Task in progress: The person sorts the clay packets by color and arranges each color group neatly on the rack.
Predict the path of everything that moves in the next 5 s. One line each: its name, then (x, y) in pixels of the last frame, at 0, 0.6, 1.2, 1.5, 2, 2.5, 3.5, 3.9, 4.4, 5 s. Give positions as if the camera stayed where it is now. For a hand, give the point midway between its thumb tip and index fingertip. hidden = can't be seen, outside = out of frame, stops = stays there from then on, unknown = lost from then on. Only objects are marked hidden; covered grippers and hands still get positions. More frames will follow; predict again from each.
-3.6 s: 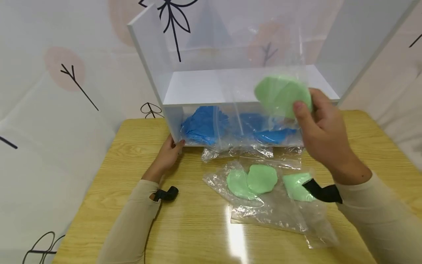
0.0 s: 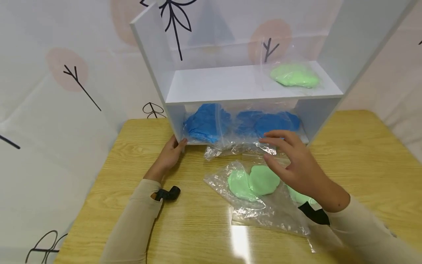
bagged round green clay: (264, 180) (264, 180) (263, 181) (262, 182) (263, 183) (264, 182) (261, 172) (259, 169) (259, 167) (263, 159)
right hand: (269, 150) (263, 176) (260, 188) (261, 189) (262, 188) (265, 184) (265, 172) (268, 167) (269, 162) (275, 152)

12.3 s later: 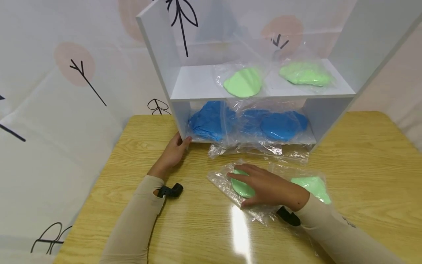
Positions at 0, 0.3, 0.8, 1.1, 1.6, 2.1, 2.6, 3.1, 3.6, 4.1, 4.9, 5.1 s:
bagged oval green clay: (243, 184) (243, 185) (243, 186) (243, 185) (244, 178) (243, 174) (241, 170) (241, 161) (246, 153) (251, 142) (251, 49) (247, 31)
right hand: (241, 192) (243, 192) (244, 191) (246, 189) (245, 179) (249, 173) (250, 168) (252, 157) (261, 151) (270, 139) (271, 38) (265, 22)

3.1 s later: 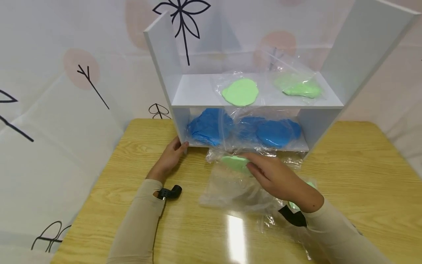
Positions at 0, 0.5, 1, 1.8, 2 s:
bagged oval green clay: (237, 164) (241, 157) (246, 147) (249, 65) (246, 50)
right hand: (247, 161) (255, 156) (264, 144) (265, 55) (260, 39)

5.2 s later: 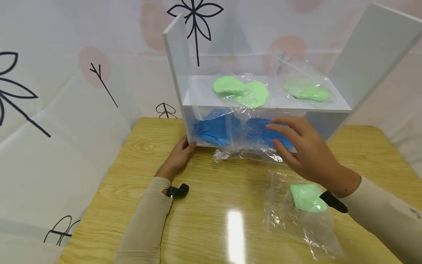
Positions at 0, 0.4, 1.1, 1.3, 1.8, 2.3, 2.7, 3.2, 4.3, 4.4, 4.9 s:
bagged square green clay: (308, 198) (308, 198) (308, 197) (308, 197) (309, 197) (311, 200) (311, 202) (302, 178) (293, 95) (296, 90) (286, 73)
right hand: (277, 134) (293, 157) (308, 188) (308, 192) (310, 193) (313, 202) (319, 203) (312, 178) (304, 92) (303, 86) (297, 66)

